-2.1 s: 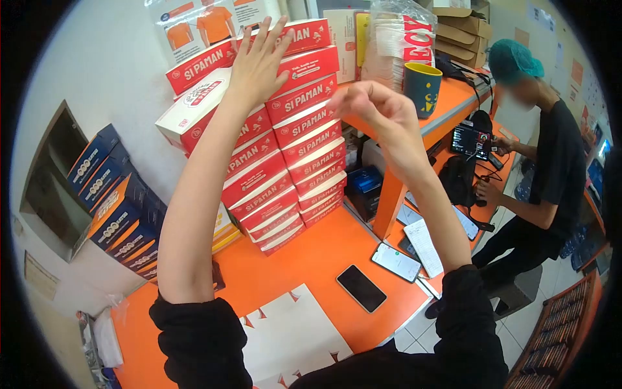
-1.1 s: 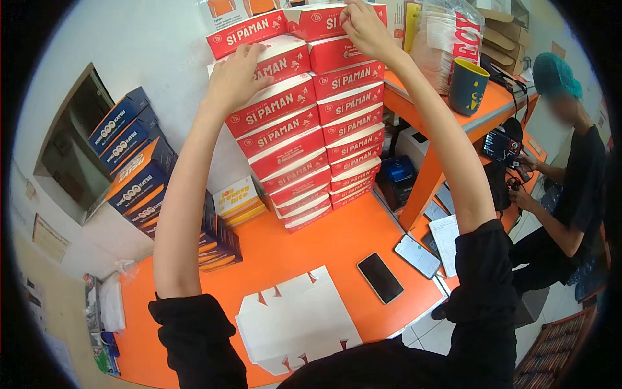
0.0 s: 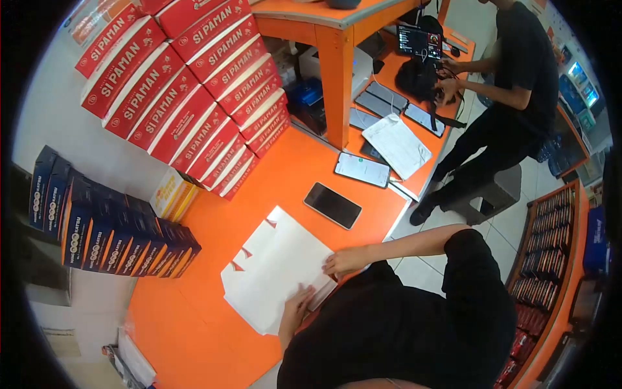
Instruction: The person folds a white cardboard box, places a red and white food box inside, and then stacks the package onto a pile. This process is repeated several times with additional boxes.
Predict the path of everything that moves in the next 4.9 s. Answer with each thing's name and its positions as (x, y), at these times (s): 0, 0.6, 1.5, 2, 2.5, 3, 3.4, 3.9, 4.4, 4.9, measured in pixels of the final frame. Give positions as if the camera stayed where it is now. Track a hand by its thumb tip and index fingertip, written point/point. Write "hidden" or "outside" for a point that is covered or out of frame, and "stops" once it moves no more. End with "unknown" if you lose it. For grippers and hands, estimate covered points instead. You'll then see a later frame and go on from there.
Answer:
red and white folding food box: (279, 270) (265, 283) (264, 256) (217, 260) (288, 267) (254, 276) (277, 270) (282, 260) (270, 273) (282, 274)
left hand: (311, 298)/(313, 291) (263, 281)/(265, 285) (267, 302)/(233, 303) (212, 315)/(194, 300) (288, 286)/(249, 283) (272, 287)/(237, 297) (298, 285)/(274, 279) (302, 275)/(280, 270) (217, 303)/(199, 296) (245, 301)/(237, 295)
right hand: (339, 280)/(328, 274) (282, 279)/(282, 270) (265, 287)/(261, 264) (292, 293)/(287, 278) (271, 282)/(268, 272) (262, 284)/(253, 268) (279, 268)/(272, 262) (284, 258)/(276, 244) (294, 218)/(298, 243) (291, 237)/(276, 226)

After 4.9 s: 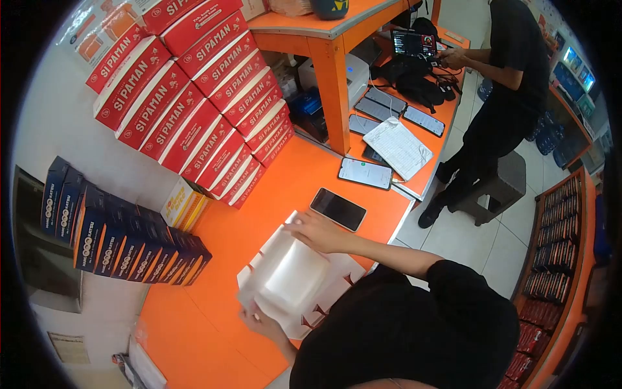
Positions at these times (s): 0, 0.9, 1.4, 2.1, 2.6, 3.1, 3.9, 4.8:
red and white folding food box: (289, 274) (296, 272) (292, 271) (235, 285) (100, 134) (116, 65) hidden hidden
red and white folding food box: (296, 279) (296, 279) (296, 279) (296, 279) (296, 279) (296, 279) (286, 279) (257, 294)
left hand: (253, 303)/(246, 298) (295, 300)/(275, 290) (292, 299)/(285, 289) (220, 301)/(226, 279) (177, 276)/(194, 245) unknown
right hand: (297, 239)/(282, 229) (322, 276)/(304, 261) (323, 279)/(295, 272) (283, 317)/(237, 295) (90, 169)/(65, 193) (91, 103)/(82, 73) (324, 274)/(320, 260) (275, 280)/(271, 274)

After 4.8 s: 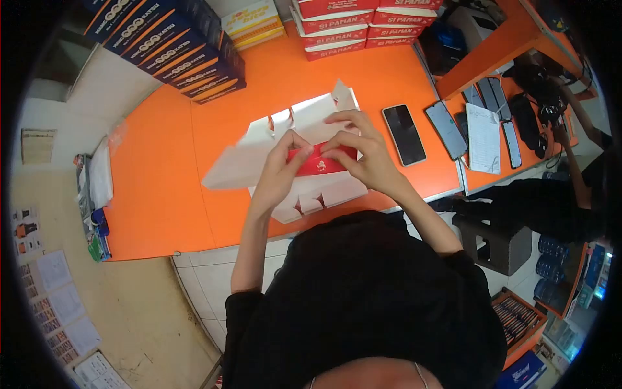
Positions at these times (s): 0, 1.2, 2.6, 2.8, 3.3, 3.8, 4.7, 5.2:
red and white folding food box: (287, 154) (361, 131) (373, 155) (364, 148) (366, 151) (338, 157) (333, 160) (331, 158)
left hand: (309, 150)/(307, 154) (309, 185)/(258, 153) (347, 194)/(336, 155) (335, 189)/(326, 162) (348, 192)/(337, 176) (264, 145)/(254, 131) (311, 182)/(291, 156) (300, 181)/(300, 166)
right hand: (328, 152)/(331, 143) (313, 193)/(306, 179) (330, 160)/(320, 146) (357, 142)/(358, 128) (357, 142)/(365, 135) (354, 135)/(368, 131) (349, 178)/(349, 143) (340, 184)/(329, 153)

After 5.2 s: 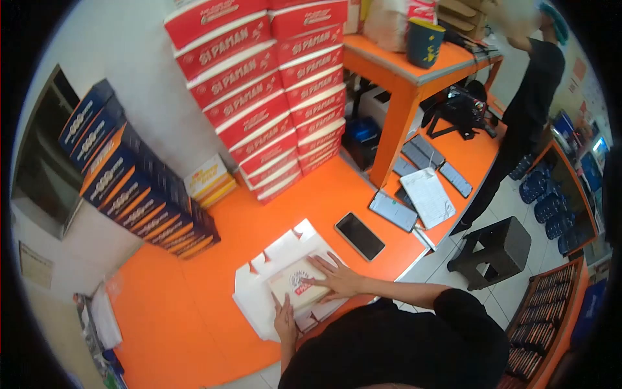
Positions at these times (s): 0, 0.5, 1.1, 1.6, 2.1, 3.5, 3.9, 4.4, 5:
red and white folding food box: (303, 284) (297, 233) (332, 169) (338, 171) stops
red and white folding food box: (284, 277) (284, 277) (289, 272) (313, 272) (291, 267) (315, 253) (338, 272) (293, 280) (315, 281)
left hand: (290, 307)/(286, 295) (297, 308)/(285, 297) (319, 306)/(317, 298) (292, 290)/(294, 294) (262, 300)/(240, 302) (315, 309)/(257, 287) (300, 295)/(272, 285) (297, 293)/(266, 290) (313, 299)/(300, 285)
right hand: (322, 298)/(303, 279) (310, 245)/(285, 228) (348, 178)/(334, 163) (317, 274)/(317, 269) (286, 301)/(280, 286) (297, 298)/(299, 291) (293, 288)/(293, 281) (285, 280)/(277, 258) (305, 271)/(300, 258)

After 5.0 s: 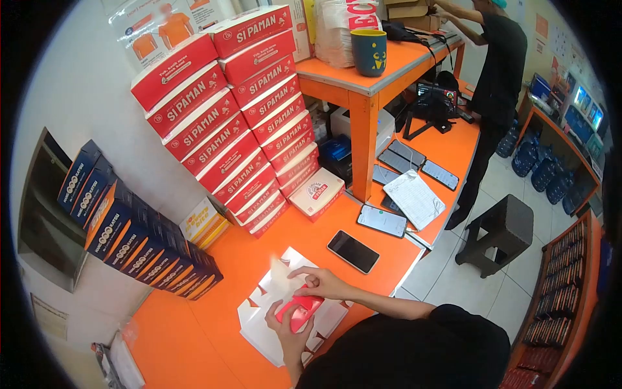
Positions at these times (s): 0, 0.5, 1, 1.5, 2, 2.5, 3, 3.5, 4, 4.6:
red and white folding food box: (294, 300) (296, 305) (296, 306) (295, 307) (298, 311) (303, 311) (296, 307) (313, 184) stops
red and white folding food box: (287, 313) (287, 313) (287, 313) (287, 313) (287, 313) (287, 313) (287, 313) (287, 300) (289, 301) (299, 302)
left hand: (312, 318)/(296, 307) (314, 323)/(294, 316) (242, 325)/(231, 312) (265, 330)/(259, 322) (277, 324)/(265, 319) (304, 339)/(279, 327) (300, 334)/(290, 325) (329, 326)/(324, 318) (314, 319)/(316, 319) (304, 316)/(310, 321)
right hand: (297, 293)/(292, 282) (297, 300)/(293, 292) (311, 263)/(320, 280) (317, 281)/(301, 273) (316, 295)/(304, 282) (327, 314)/(311, 299) (314, 310)/(279, 301) (329, 191)/(307, 182) (325, 279)/(348, 287) (351, 327)/(355, 331)

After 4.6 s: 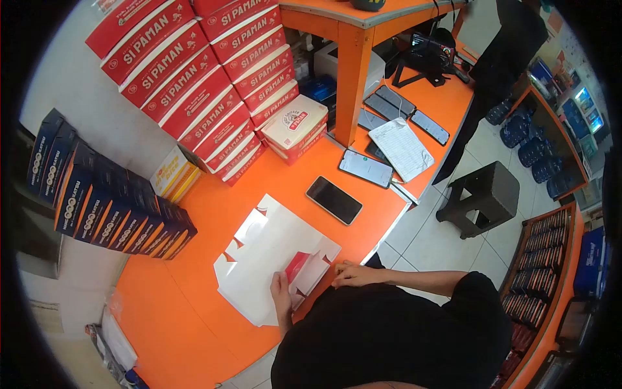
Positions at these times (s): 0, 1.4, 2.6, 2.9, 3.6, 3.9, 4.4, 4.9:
red and white folding food box: (275, 261) (277, 262) (241, 279) (210, 235) (249, 227) (263, 240) (261, 246) (284, 245)
left hand: (282, 272)/(289, 278) (271, 270)/(278, 275) (266, 284)/(264, 285) (255, 278)/(228, 276) (274, 281)/(254, 277) (263, 288)/(232, 295) (225, 296)/(201, 289) (286, 277)/(241, 270)
right hand: (333, 286)/(336, 290) (366, 270)/(366, 269) (281, 283)/(274, 273) (269, 298)/(258, 276) (266, 245)/(275, 201) (266, 264)/(261, 230) (289, 304)/(275, 289) (270, 276)/(264, 269)

